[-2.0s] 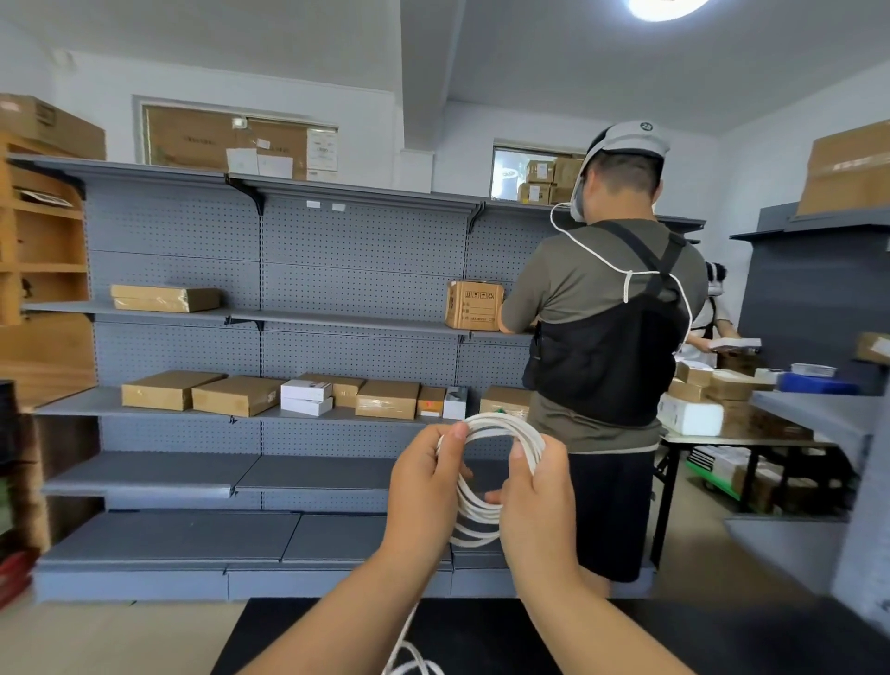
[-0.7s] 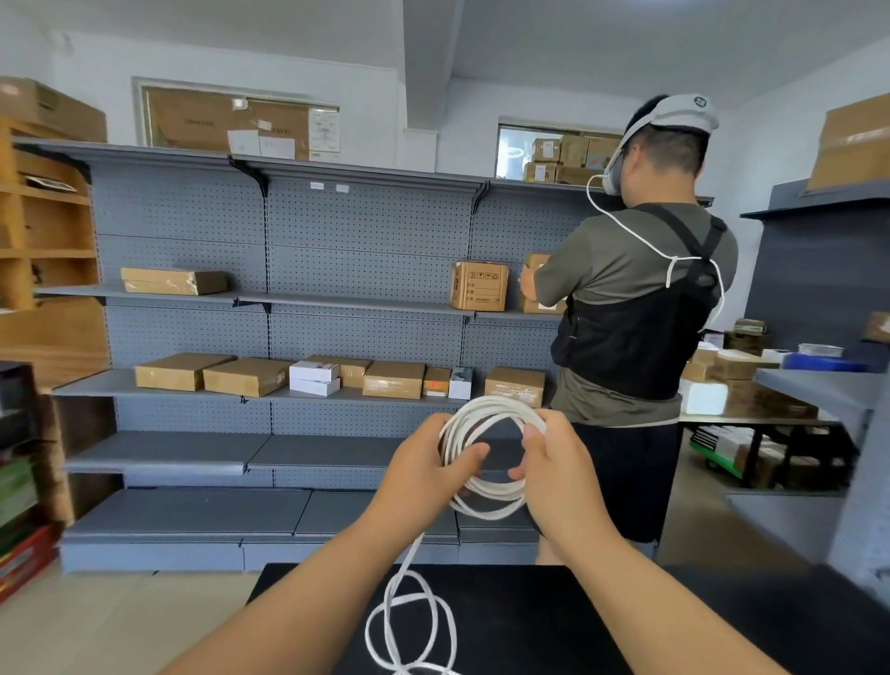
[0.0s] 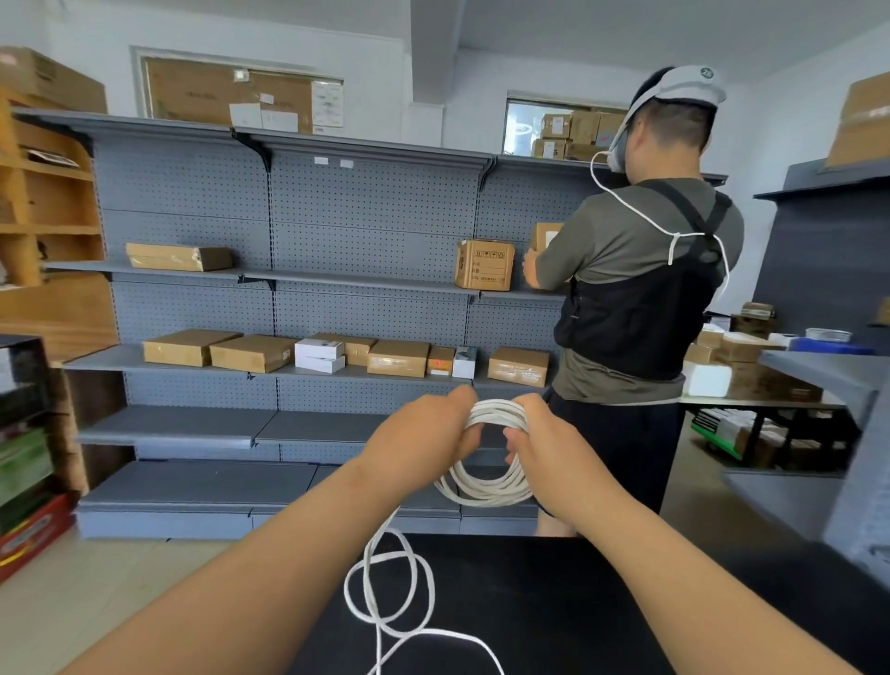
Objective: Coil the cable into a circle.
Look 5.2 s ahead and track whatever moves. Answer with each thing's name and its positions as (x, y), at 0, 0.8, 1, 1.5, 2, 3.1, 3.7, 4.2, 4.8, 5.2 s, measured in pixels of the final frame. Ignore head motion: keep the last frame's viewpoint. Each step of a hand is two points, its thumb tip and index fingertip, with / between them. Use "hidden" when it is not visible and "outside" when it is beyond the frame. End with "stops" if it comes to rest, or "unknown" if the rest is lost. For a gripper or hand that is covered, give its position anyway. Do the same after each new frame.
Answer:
white cable: (487, 454) (491, 567) (492, 566) (499, 577) (514, 548) (560, 524) (572, 536) (586, 532) (580, 531) (563, 539)
left hand: (476, 416)/(463, 413) (477, 512)/(467, 515) (487, 529)/(472, 533) (485, 529)/(470, 535) (451, 514)/(452, 557) (430, 501)/(448, 516) (383, 410)/(396, 434) (332, 441)/(347, 435) (414, 451)/(411, 450) (501, 527)/(489, 533)
right hand: (501, 422)/(500, 419) (498, 527)/(493, 515) (510, 522)/(509, 518) (517, 539)/(512, 503) (540, 501)/(535, 511) (594, 479)/(591, 490) (616, 504)/(600, 504) (634, 500)/(625, 503) (622, 488)/(612, 493) (600, 490)/(592, 500)

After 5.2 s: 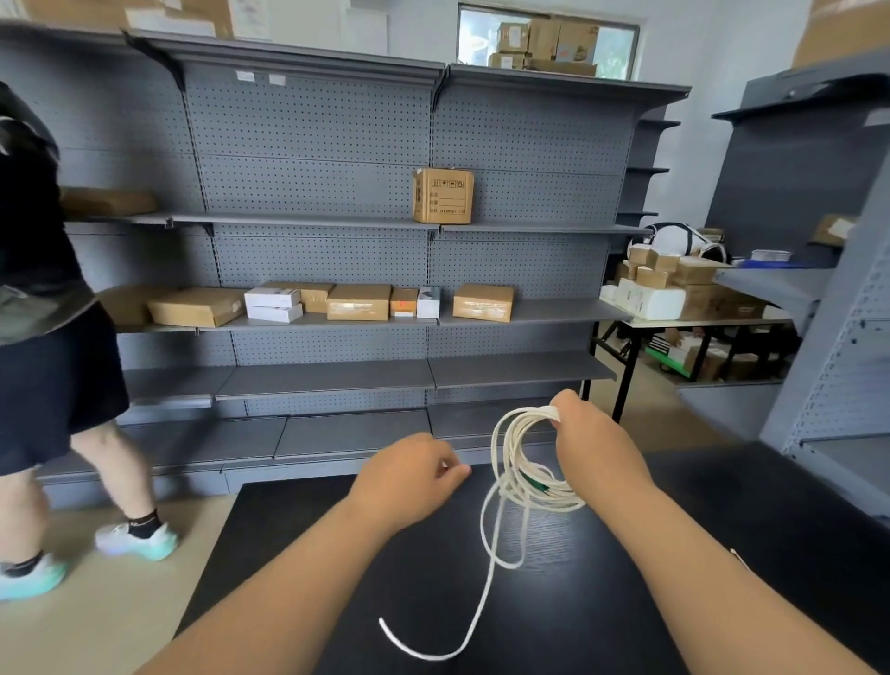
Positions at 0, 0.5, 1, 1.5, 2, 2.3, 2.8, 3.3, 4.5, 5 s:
white cable: (533, 463) (525, 452) (528, 468) (522, 484) (521, 490) (526, 488) (533, 484) (550, 483) (538, 492) (542, 498)
left hand: (470, 459)/(459, 466) (492, 497)/(469, 478) (441, 400)/(450, 402) (443, 389)/(452, 391) (468, 439)/(483, 460) (445, 436)/(462, 431) (416, 394)/(432, 385) (424, 419)/(428, 410) (419, 431)/(453, 440) (387, 358)/(400, 375)
right hand: (569, 414)/(561, 424) (556, 401)/(552, 409) (575, 435)/(562, 430) (566, 454)/(547, 443) (566, 452)/(549, 443) (574, 452)/(556, 444) (585, 452)/(567, 444) (597, 450)/(581, 442) (584, 458)/(568, 451) (582, 468)/(564, 458)

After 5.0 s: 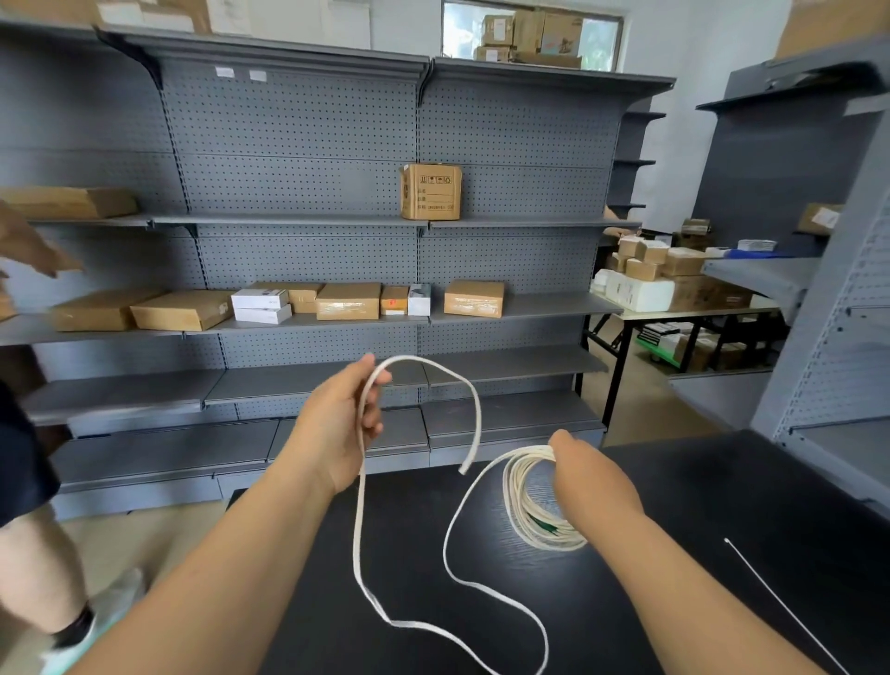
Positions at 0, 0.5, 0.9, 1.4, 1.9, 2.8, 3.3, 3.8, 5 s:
white cable: (538, 498) (523, 506) (503, 499) (509, 460) (506, 445) (465, 466) (471, 469) (481, 442) (466, 469)
left hand: (376, 361)/(390, 378) (390, 425)/(383, 453) (454, 431)/(494, 462) (483, 422)/(496, 427) (486, 429)/(491, 442) (464, 418)/(458, 425) (472, 434)/(463, 425) (468, 434)/(455, 436) (453, 440)/(442, 434)
right hand: (577, 465)/(559, 456) (544, 465)/(539, 468) (522, 453)/(509, 453) (531, 405)/(525, 417) (538, 402)/(529, 402) (488, 430)/(486, 407) (507, 437)/(503, 440) (515, 424)/(515, 435) (492, 433)/(489, 434)

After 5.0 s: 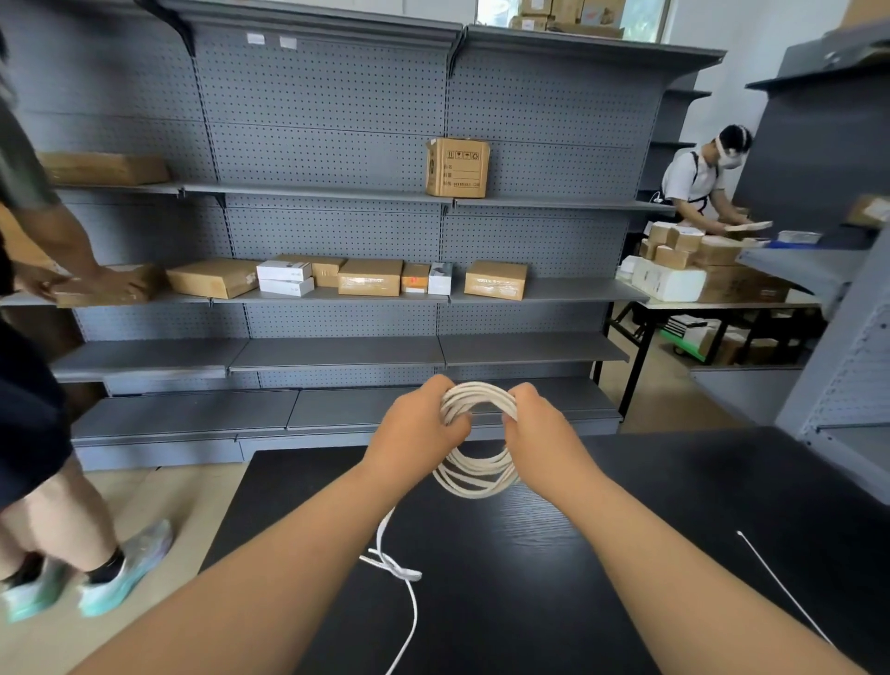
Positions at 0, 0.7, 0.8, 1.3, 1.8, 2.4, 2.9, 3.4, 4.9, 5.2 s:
white cable: (478, 440) (480, 452) (480, 449) (489, 419) (486, 464) (486, 427) (473, 455) (486, 422) (480, 463) (487, 433)
right hand: (506, 407)/(504, 408) (494, 408)/(494, 409) (494, 406)/(496, 408) (509, 398)/(507, 399) (498, 414)/(500, 415) (509, 404)/(509, 416) (488, 415)/(487, 409) (509, 401)/(506, 406) (498, 422)/(489, 418) (513, 409)/(505, 408)

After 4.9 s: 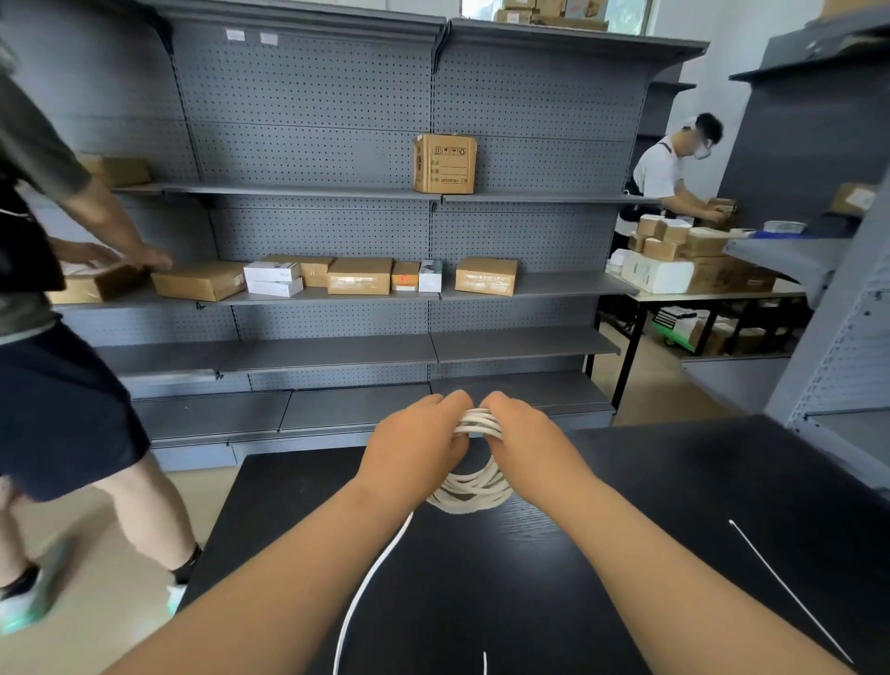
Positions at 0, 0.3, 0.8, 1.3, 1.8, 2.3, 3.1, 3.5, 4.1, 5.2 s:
white cable: (471, 462) (477, 432) (473, 455) (475, 454) (483, 421) (478, 429) (483, 421) (482, 414) (478, 456) (487, 415)
left hand: (464, 419)/(462, 407) (456, 413)/(447, 409) (469, 412)/(456, 403) (469, 411)/(454, 413) (467, 396)/(457, 409) (447, 396)/(445, 394) (461, 384)/(459, 397) (470, 387)/(464, 392) (474, 409)/(463, 427) (458, 403)/(461, 410)
right hand: (488, 421)/(479, 416) (503, 407)/(495, 406) (487, 416)/(477, 406) (512, 410)/(499, 394) (519, 390)/(517, 403) (496, 410)/(493, 404) (523, 398)/(519, 399) (517, 399)/(508, 401) (492, 408)/(493, 412) (509, 398)/(499, 396)

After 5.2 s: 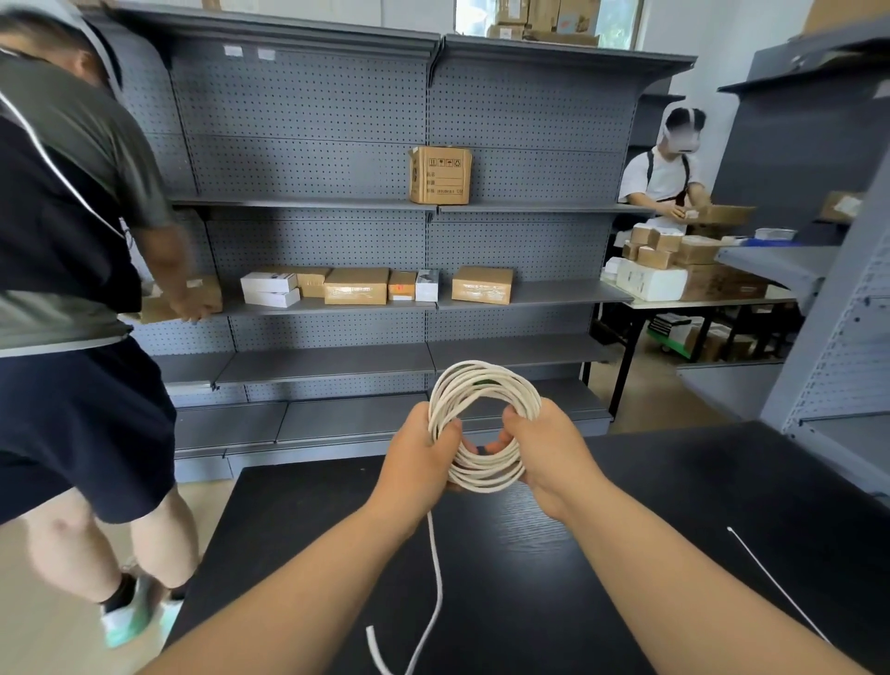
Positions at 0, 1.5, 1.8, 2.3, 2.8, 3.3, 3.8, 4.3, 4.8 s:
white cable: (484, 426) (491, 420) (489, 419) (478, 442) (464, 450) (480, 427) (475, 455) (482, 443) (485, 443)
left hand: (455, 414)/(459, 421) (463, 403)/(451, 400) (475, 404)/(456, 395) (454, 411)/(457, 397) (460, 406)/(453, 403) (451, 395)/(445, 398) (457, 404)/(456, 408) (460, 416)/(454, 412) (441, 410)/(443, 410)
right hand: (506, 409)/(496, 407) (512, 405)/(506, 406) (515, 403)/(508, 402) (490, 422)/(486, 390) (491, 409)/(488, 414) (492, 422)/(489, 411) (489, 415)/(477, 396) (509, 404)/(506, 414) (497, 427)/(495, 407)

